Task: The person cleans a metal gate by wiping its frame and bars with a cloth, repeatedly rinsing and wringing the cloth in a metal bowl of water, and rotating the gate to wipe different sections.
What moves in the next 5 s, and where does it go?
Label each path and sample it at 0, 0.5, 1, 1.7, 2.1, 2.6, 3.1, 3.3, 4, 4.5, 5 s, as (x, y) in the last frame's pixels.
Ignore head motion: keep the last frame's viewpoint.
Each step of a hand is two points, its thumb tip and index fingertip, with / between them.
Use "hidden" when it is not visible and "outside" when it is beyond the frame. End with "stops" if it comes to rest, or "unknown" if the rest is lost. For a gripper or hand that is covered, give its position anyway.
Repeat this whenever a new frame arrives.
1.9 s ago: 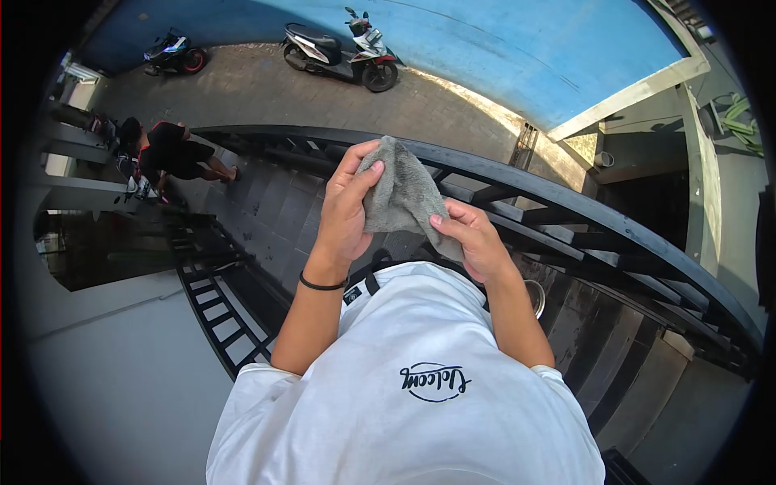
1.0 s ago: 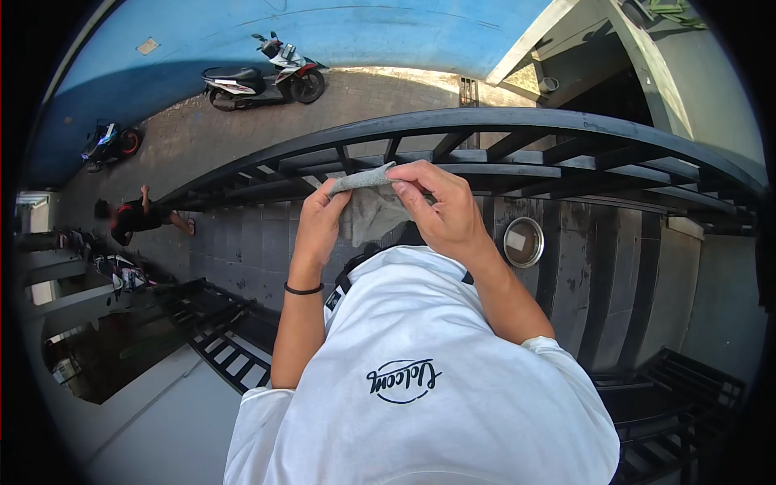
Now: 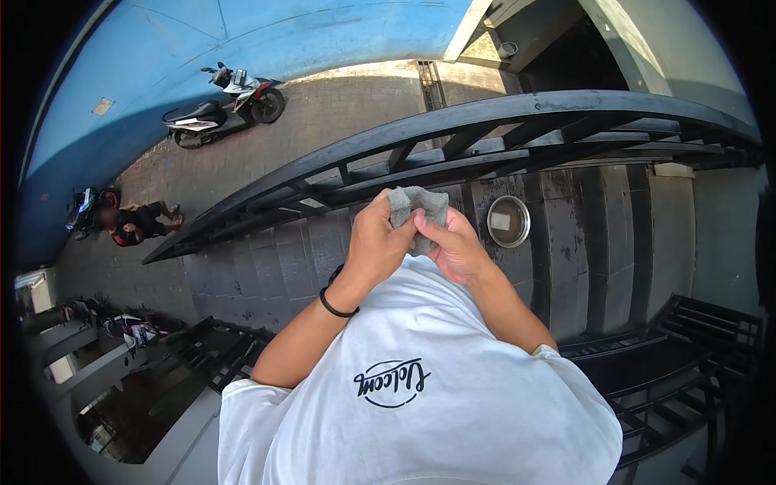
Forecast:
grey cleaning cloth: (418, 212) (488, 143) (518, 195) outside (539, 484) (590, 474) (585, 475) outside (623, 453) (644, 428) (596, 427)
left hand: (418, 211)/(421, 202) (446, 135)/(429, 95) (576, 87)/(572, 58) (652, 122)/(631, 84) (646, 111)/(626, 74) (629, 74)/(610, 49) (654, 118)/(637, 83) (639, 87)/(619, 58) (644, 106)/(625, 61) (644, 102)/(627, 79) (630, 82)/(615, 64)
right hand: (429, 210)/(404, 193) (478, 165)/(476, 143) (537, 200)/(525, 189) outside outside (587, 465)/(596, 480) (575, 467)/(584, 482) (489, 478)/outside (617, 440)/(622, 455) (640, 424)/(642, 439) (588, 418)/(596, 431)

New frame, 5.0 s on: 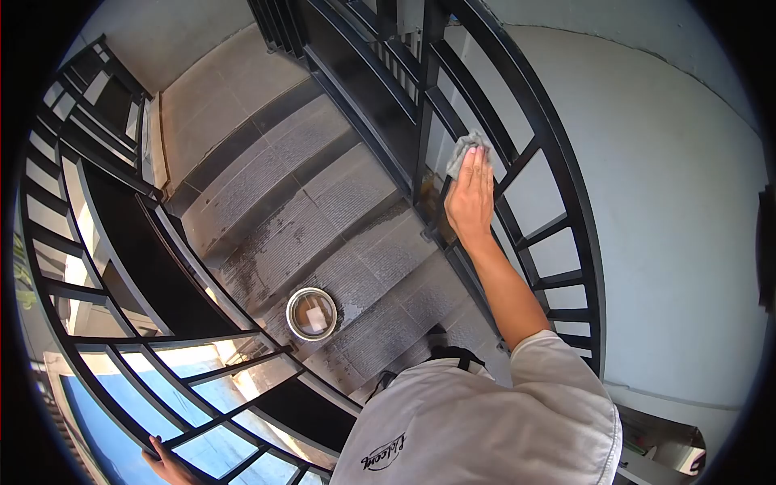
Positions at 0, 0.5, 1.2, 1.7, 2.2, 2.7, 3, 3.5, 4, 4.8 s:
grey cleaning cloth: (467, 149) (454, 123) (384, 119) (198, 401) outside outside (356, 478) (362, 476) outside (376, 475)
left hand: (147, 436)/(145, 434) (151, 437)/(152, 443) (146, 433)/(148, 434) (146, 468)/(132, 466) outside outside (357, 480)/(356, 480) (360, 481)/(366, 476) outside outside
right hand: (459, 174)/(473, 146) (444, 143)/(466, 119) (381, 133)/(383, 129) (192, 375)/(176, 389) outside outside outside outside outside (377, 479)/(372, 476)

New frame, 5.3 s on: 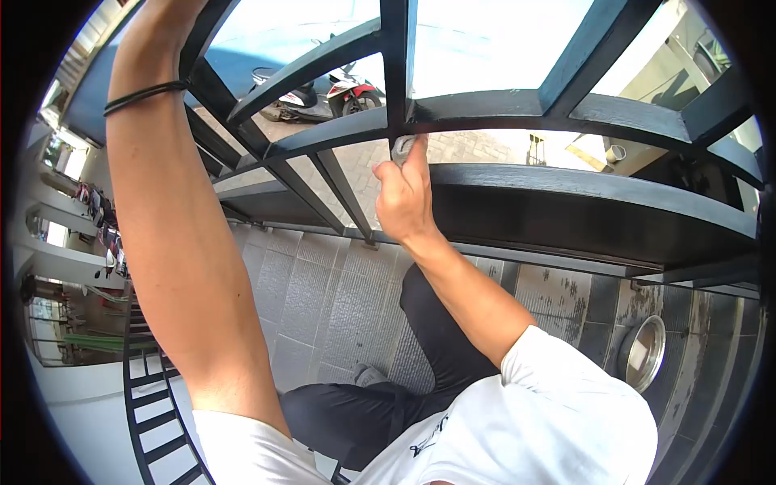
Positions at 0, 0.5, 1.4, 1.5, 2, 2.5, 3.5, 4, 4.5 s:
grey cleaning cloth: (403, 149) (403, 166) (401, 173) (403, 168) (594, 59) (398, 115) (296, 151) (269, 164) (433, 245)
right hand: (377, 170)/(407, 115) (389, 210)/(399, 155) (396, 204)/(413, 167) (394, 193)/(410, 175) (552, 135)/(556, 90) (407, 145)/(421, 116) (305, 163)/(311, 137) (279, 170)/(285, 143) (445, 216)/(412, 222)

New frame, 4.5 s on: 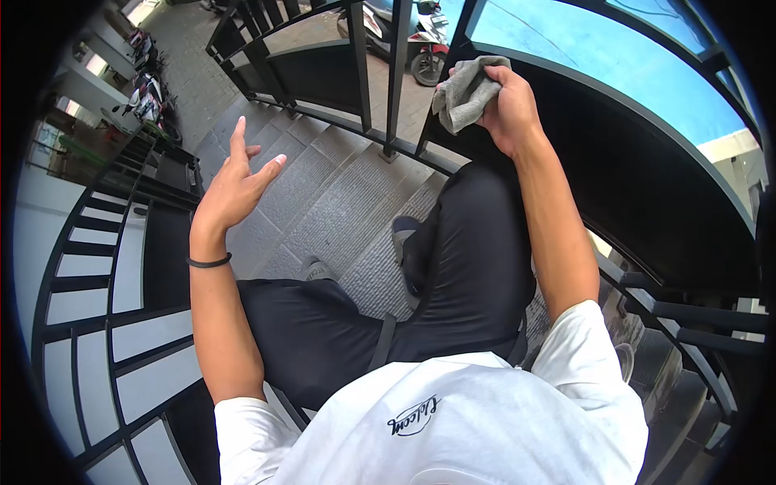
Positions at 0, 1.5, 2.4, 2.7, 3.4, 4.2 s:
grey cleaning cloth: (467, 92) (455, 173) (605, 267) (604, 265) (506, 199) (414, 159)
left hand: (279, 157)/(237, 120) (287, 194)/(264, 161) (284, 186)/(271, 152) (284, 188)/(274, 156) (265, 203)/(249, 173) (275, 226)/(251, 198)
right hand: (490, 66)/(457, 65) (454, 177)/(461, 163) (605, 272)/(619, 259) (602, 272)/(617, 263) (501, 209)/(513, 193) (414, 165)/(425, 148)

